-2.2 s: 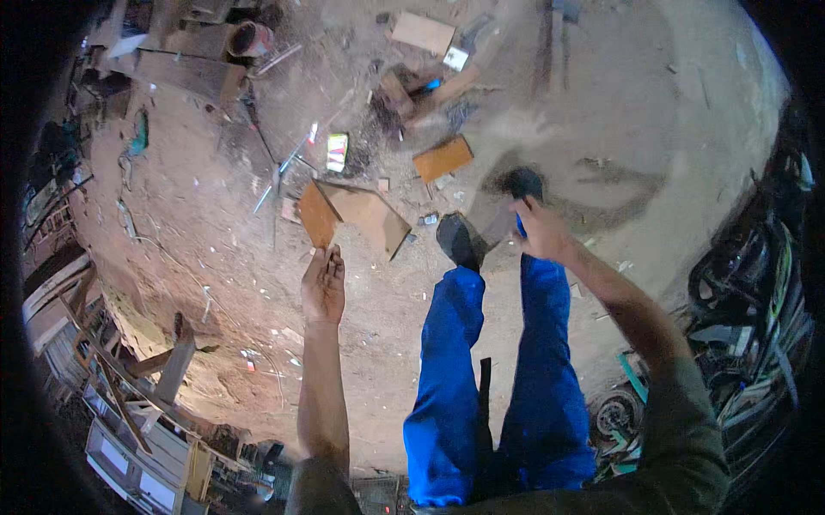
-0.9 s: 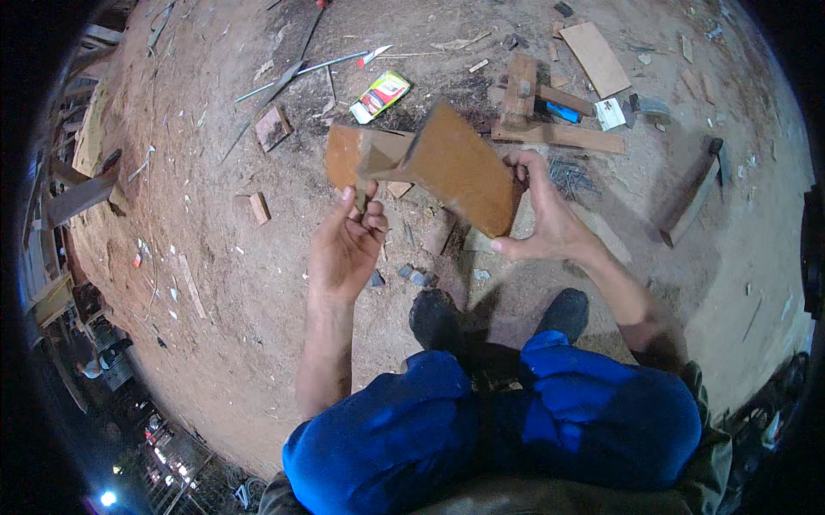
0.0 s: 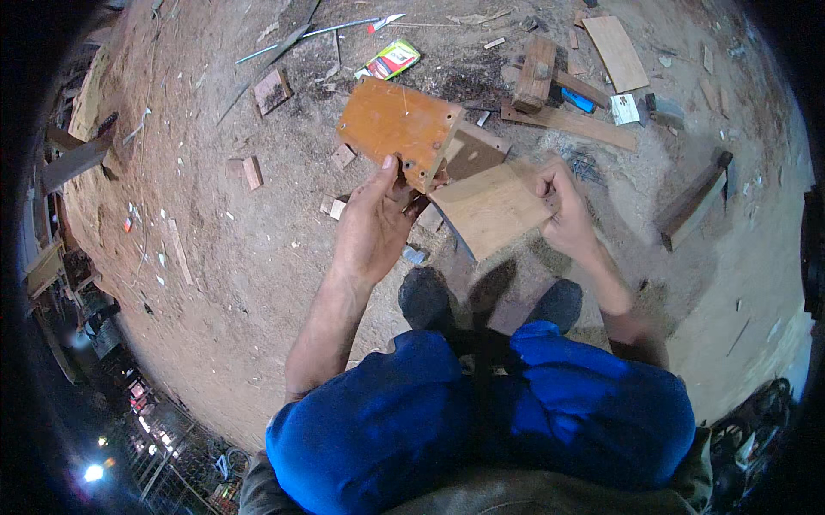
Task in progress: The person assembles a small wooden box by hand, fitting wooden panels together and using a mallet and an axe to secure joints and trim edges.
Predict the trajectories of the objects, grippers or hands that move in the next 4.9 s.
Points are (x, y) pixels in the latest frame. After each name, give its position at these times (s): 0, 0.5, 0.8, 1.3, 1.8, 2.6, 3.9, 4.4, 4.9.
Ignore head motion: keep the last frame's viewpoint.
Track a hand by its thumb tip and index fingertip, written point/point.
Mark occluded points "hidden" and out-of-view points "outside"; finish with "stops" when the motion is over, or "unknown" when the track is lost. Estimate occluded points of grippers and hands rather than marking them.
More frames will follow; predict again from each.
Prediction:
three-sided wooden box frame: (412, 135) (419, 127) (423, 124) (423, 137) (413, 143) (400, 134) (456, 101) (457, 105) (424, 104)
varnished wooden panel: (490, 210) (480, 202) (496, 198) (506, 208) (497, 194) (478, 163) (516, 164) (506, 172) (494, 172)
left hand: (382, 157)/(417, 147) (396, 150)/(423, 139) (403, 152)/(429, 146) (410, 168)/(428, 161) (392, 171)/(413, 164) (382, 158)/(410, 154) (476, 120)/(483, 121) (471, 124)/(479, 124) (396, 110)/(422, 111)
right hand: (540, 206)/(542, 192) (495, 235)/(509, 188) (494, 228)/(498, 195) (531, 221)/(517, 201) (524, 158)/(509, 169) (503, 180)/(505, 163) (497, 202)/(505, 123) (534, 191)/(521, 162) (511, 194)/(508, 174)

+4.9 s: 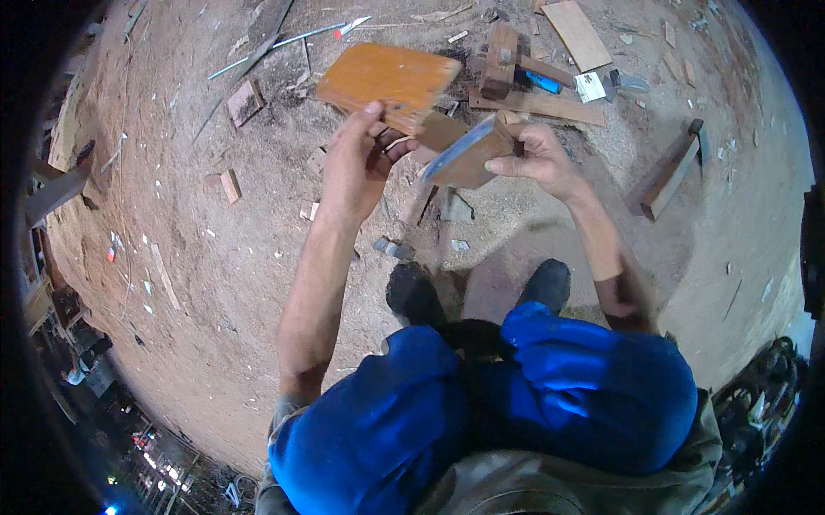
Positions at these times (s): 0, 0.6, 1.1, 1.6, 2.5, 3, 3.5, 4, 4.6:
three-sided wooden box frame: (393, 97) (325, 111) (335, 100) (382, 149) (400, 176) (397, 173) (396, 164) (395, 168) (401, 169)
varnished wooden panel: (467, 154) (504, 136) (515, 142) (506, 205) (452, 200) (438, 197) (442, 200) (438, 206) (444, 200)
left hand: (367, 104)/(392, 104) (271, 110)/(313, 89) (367, 134)/(360, 128) (381, 215)/(378, 200) (446, 238)/(431, 229) (436, 236)/(423, 235) (436, 247)/(423, 232) (436, 272)/(422, 246) (438, 266)/(433, 220)
right hand: (486, 175)/(481, 157) (524, 125)/(506, 126) (530, 145)/(518, 136) (537, 203)/(533, 181) (465, 190)/(473, 157) (443, 190)/(454, 146) (433, 191)/(462, 147) (440, 197)/(460, 152) (447, 193)/(465, 151)

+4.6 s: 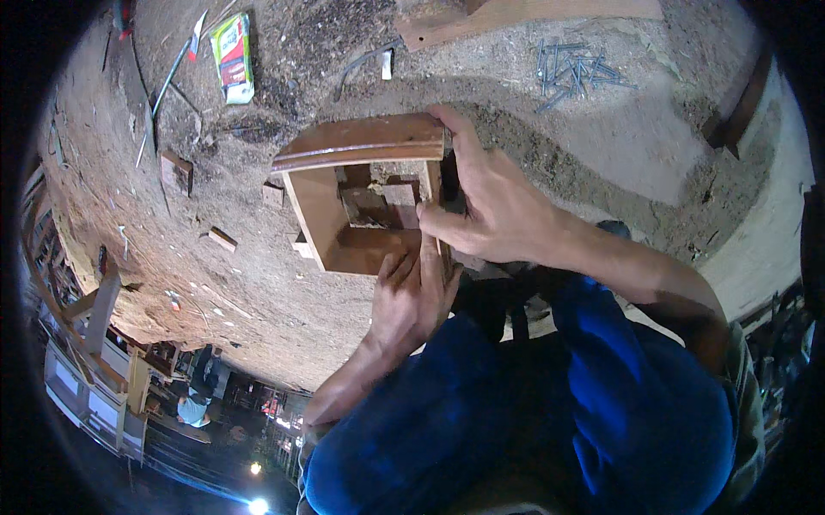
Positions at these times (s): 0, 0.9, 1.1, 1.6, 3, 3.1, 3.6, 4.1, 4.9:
three-sided wooden box frame: (358, 183) (362, 199) (364, 199) (364, 196) (353, 242) (352, 242) (340, 250) (342, 250) (379, 252)
varnished wooden panel: (434, 200) (438, 198) (437, 197) (434, 192) (435, 255) (436, 256) (423, 275) (437, 272) hidden
left hand: (457, 270)/(430, 223) (453, 254)/(437, 254) (451, 253)/(432, 250) (439, 249)/(425, 249) (428, 269)/(411, 254) (430, 270)/(412, 256) (426, 290)/(390, 255) (429, 293)/(405, 266) (471, 290)/(450, 266)
right hand: (429, 207)/(437, 116) (421, 187)/(437, 105) (417, 180)/(431, 94) (420, 198)/(431, 93) (425, 267)/(418, 216) (424, 268)/(419, 213) (410, 282)/(411, 213) (413, 277)/(416, 206) (468, 281)/(458, 210)

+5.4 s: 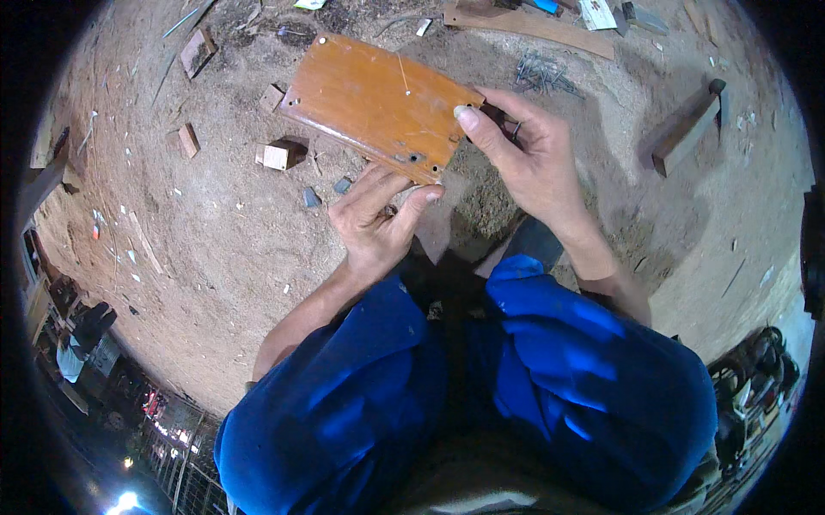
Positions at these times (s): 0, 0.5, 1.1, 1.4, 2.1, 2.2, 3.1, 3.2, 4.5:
metal nail: hidden (543, 119) hidden hidden hidden hidden hidden (426, 178) (361, 173)
left hand: (433, 191)/(421, 170) (440, 188)/(425, 169) (433, 175)/(414, 164) (438, 174)/(414, 163) (439, 178)/(414, 165) (440, 179)/(414, 165) (432, 194)/(413, 163) (423, 186)/(417, 151) (375, 172)/(362, 161)
right hand: (463, 120)/(459, 94) (546, 131)/(510, 91) (480, 164)/(473, 143) (462, 172)/(449, 149) (456, 174)/(434, 153) (454, 175)/(435, 156) (450, 194)/(431, 160) (450, 197)/(439, 166) (439, 104)/(409, 113)

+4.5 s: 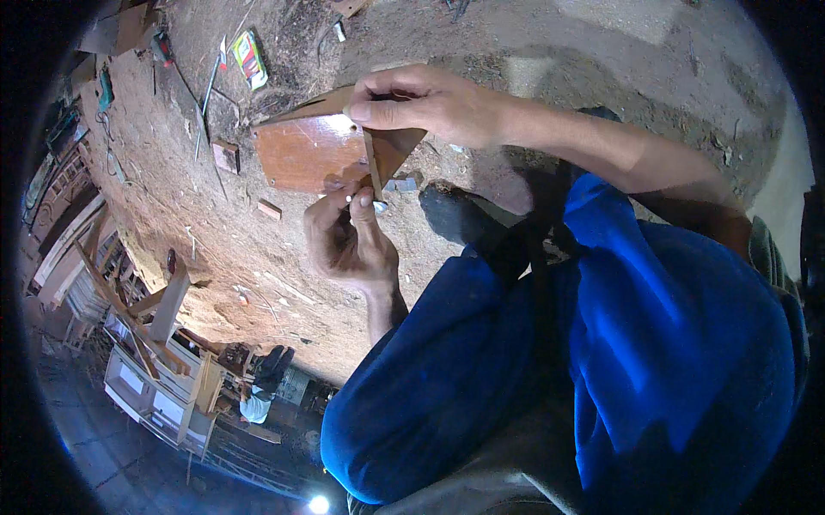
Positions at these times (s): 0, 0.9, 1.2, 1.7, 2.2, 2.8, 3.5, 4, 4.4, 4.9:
three-sided wooden box frame: (313, 148) (310, 160) (314, 165) (350, 152) (351, 150) (324, 154) (316, 153) stops
varnished wooden panel: (394, 149) (388, 154) (390, 154) (395, 128) (399, 128) (391, 135) (395, 144) (398, 145) (396, 149) (388, 153)
metal nail: (351, 198) (358, 200) (367, 190) (392, 145) (372, 147) (366, 167) (363, 184) (371, 188) (371, 185) (365, 190)
left hand: (360, 190)/(347, 188) (375, 196)/(348, 189) (389, 200)/(338, 194) (407, 165)/(379, 171) (404, 164)/(382, 170) (399, 177)/(380, 176) (385, 185)/(376, 182) (391, 185)/(380, 184) (404, 188)/(381, 186) (379, 189)/(347, 178)
right hand: (351, 118)/(355, 128) (343, 132)/(321, 118) (349, 133)/(323, 132) (369, 88)/(342, 78) (365, 87)/(342, 71) (359, 101)/(336, 94) (336, 113)/(346, 110) (352, 109)/(362, 110) (349, 114)/(358, 108) (350, 119)/(356, 109)

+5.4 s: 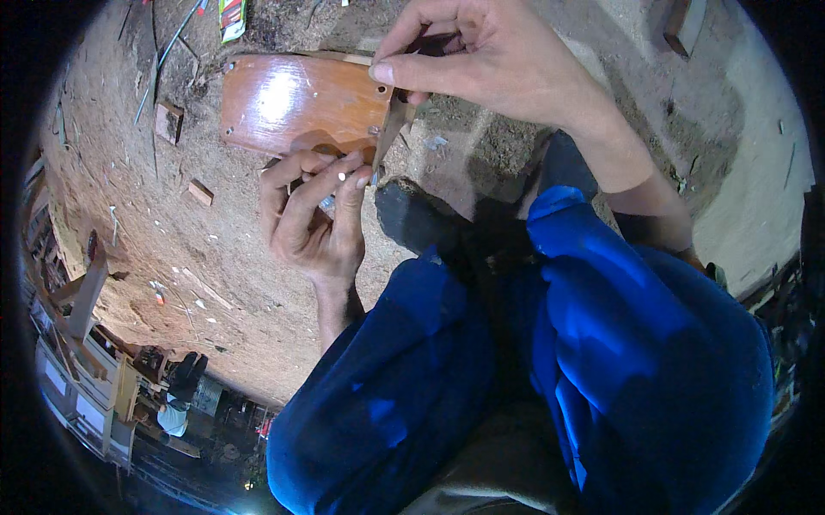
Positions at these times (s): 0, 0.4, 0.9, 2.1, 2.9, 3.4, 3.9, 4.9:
three-sided wooden box frame: (305, 103) (311, 101) (314, 104) (304, 101) (295, 103) (294, 101) (292, 115) (304, 125)
varnished wooden panel: (394, 122) hidden hidden hidden hidden hidden hidden (382, 143)
wooden mallet: hidden hidden hidden outside outside (407, 155) (237, 188) (265, 386)
metal nail: (343, 176) (361, 181) (355, 179) (353, 181) (367, 163) (372, 157) (360, 153) hidden
left hand: (369, 172)/(348, 160) (380, 176)/(360, 166) (376, 175)/(357, 166) (368, 177)/(347, 170) (369, 169)/(350, 161) (381, 171)/(357, 169) (356, 173)/(342, 159) (346, 151)/(331, 138)
right hand: (377, 66)/(374, 64) (397, 80)/(396, 78) (469, 59)/(471, 46) outside outside (511, 184)/(475, 110) (559, 158)/(533, 61) (424, 287)/(416, 220)

